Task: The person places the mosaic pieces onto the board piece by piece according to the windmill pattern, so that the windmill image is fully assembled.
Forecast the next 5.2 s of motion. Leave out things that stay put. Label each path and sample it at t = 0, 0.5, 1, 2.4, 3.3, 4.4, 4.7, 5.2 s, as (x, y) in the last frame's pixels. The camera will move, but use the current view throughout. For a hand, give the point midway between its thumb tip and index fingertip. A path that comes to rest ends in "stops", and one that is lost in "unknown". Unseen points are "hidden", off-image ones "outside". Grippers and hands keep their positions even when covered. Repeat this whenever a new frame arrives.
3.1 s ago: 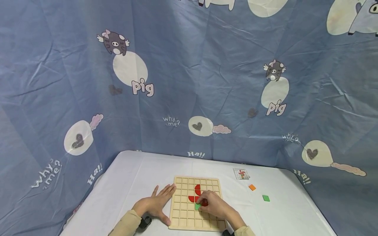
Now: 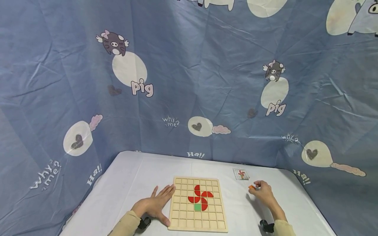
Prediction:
orange square mosaic tile: (252, 187) (252, 187) (252, 188) (217, 194) (198, 214) stops
right hand: (248, 187) (249, 190) (249, 190) (212, 195) (193, 214) stops

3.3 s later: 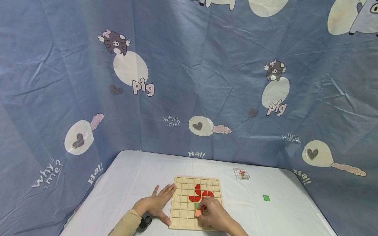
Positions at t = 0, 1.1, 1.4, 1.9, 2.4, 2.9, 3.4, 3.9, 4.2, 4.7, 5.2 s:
right hand: (194, 213) (193, 215) (193, 215) (194, 214) (194, 214) (194, 214) (194, 214) (195, 212) (208, 202) (245, 188) (260, 190)

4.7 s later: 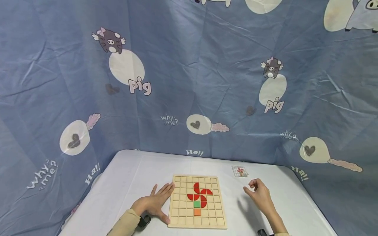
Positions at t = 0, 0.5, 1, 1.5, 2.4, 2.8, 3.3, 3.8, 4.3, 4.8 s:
green square mosaic tile: hidden hidden hidden hidden hidden hidden (220, 194) (203, 208) (198, 219) hidden
right hand: (243, 186) (258, 188) (261, 194) (261, 196) (252, 195) (237, 191) (215, 196) (197, 209) (191, 220) unknown

